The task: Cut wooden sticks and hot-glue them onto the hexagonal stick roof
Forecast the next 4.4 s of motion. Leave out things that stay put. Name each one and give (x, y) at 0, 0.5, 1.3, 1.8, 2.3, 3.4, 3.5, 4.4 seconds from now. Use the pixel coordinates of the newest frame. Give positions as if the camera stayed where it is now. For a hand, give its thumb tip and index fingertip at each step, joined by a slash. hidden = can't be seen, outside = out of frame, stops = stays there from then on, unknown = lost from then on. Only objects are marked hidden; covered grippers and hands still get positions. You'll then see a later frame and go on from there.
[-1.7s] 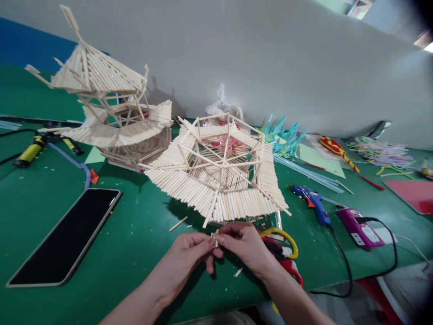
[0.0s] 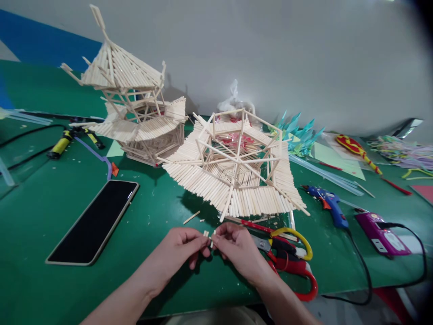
short wooden stick pieces: (212, 239) (211, 238) (214, 242) (215, 242) (216, 242) (218, 244) (218, 242) (222, 244)
short wooden stick piece: (206, 234) (203, 230) (200, 226) stops
left hand: (211, 235)/(211, 253) (207, 232)/(204, 252) (209, 232)/(207, 256) (218, 239)/(219, 260) (220, 239)/(221, 260) (219, 238)/(224, 260) (217, 235)/(224, 254) (228, 246)/(229, 262)
right hand: (210, 235)/(215, 240) (209, 234)/(214, 238) (214, 233)/(217, 239) (217, 235)/(219, 241) (217, 236)/(221, 240) (218, 233)/(220, 242) (219, 231)/(220, 241) (258, 232)/(257, 247)

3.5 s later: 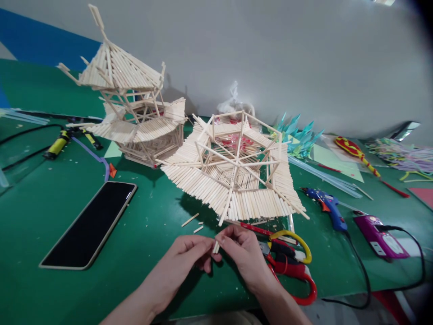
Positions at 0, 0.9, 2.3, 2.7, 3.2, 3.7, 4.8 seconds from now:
red and yellow handled scissors: (282, 257) (282, 257) (272, 263) (254, 270) (245, 276) (246, 277) hidden
short wooden stick pieces: (216, 246) (221, 247) (213, 239) (205, 240) (209, 256) stops
left hand: (215, 239)/(223, 259) (227, 250)/(228, 267) (219, 241)/(222, 254) (208, 246)/(212, 254) (211, 263)/(218, 267) (213, 261)/(221, 263) (216, 257)/(220, 269)
right hand: (217, 235)/(219, 245) (257, 236)/(256, 251) (283, 285)/(271, 252) (263, 297)/(257, 256) (254, 304)/(248, 257) (253, 304)/(247, 260) unknown

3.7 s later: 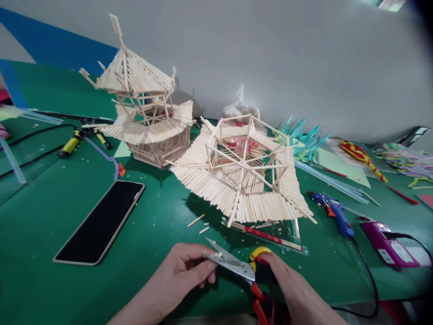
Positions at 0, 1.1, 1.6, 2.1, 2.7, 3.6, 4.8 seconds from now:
red and yellow handled scissors: (253, 278) hidden (258, 284) (258, 287) (255, 292) (264, 288) (260, 279)
short wooden stick pieces: (217, 255) (220, 254) (221, 255) (221, 256) (224, 267) (232, 283) (228, 265)
left hand: (221, 261)/(228, 264) (225, 258)/(228, 269) (226, 259)/(227, 274) (226, 261)/(228, 275) (223, 271)/(224, 301) (230, 289)/outside (229, 272)/(234, 281)

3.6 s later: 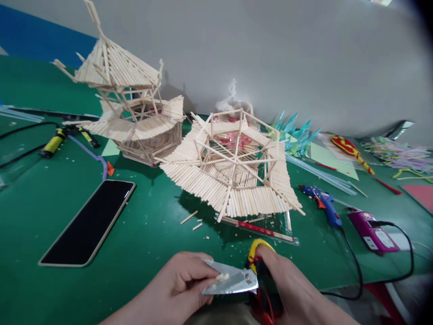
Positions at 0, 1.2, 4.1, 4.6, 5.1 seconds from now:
red and yellow handled scissors: (254, 280) (251, 272) hidden (241, 277) (240, 288)
short wooden stick pieces: (223, 277) (219, 260) hidden (214, 255) (210, 259)
left hand: (220, 283)/(221, 319) (220, 266)/(225, 275) unknown
right hand: (263, 310)/(257, 277) (249, 296)/(252, 273) unknown

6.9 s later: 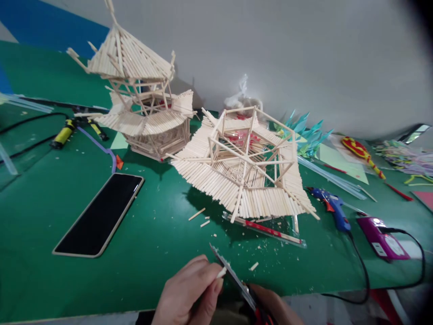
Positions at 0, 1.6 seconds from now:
red and yellow handled scissors: (249, 297) (251, 265)
short wooden stick pieces: (221, 273) (218, 255)
left hand: (219, 283)/(231, 282) (222, 258)/(229, 260)
right hand: outside/(233, 305) (254, 287)/(255, 267)

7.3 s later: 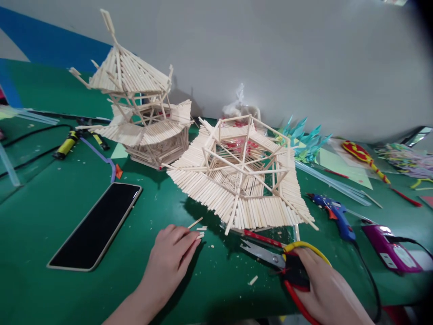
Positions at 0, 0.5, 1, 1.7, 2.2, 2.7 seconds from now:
short wooden stick pieces: (200, 236) (200, 234) (180, 237) (200, 230) (202, 232) (217, 254)
short wooden stick piece: (201, 229) (201, 229) (199, 229) (212, 232) (217, 239) (219, 256)
left hand: (196, 241)/(201, 238) (195, 237)/(198, 237) (183, 243)/(184, 245) (192, 234)/(196, 231) (200, 237)/(203, 241) (220, 251)/(217, 259)
right hand: (296, 277)/(289, 259) (293, 271)/(290, 248) (208, 237)/(200, 231) (213, 227)/(213, 227) (221, 235)/(221, 239) (219, 248)/(219, 252)

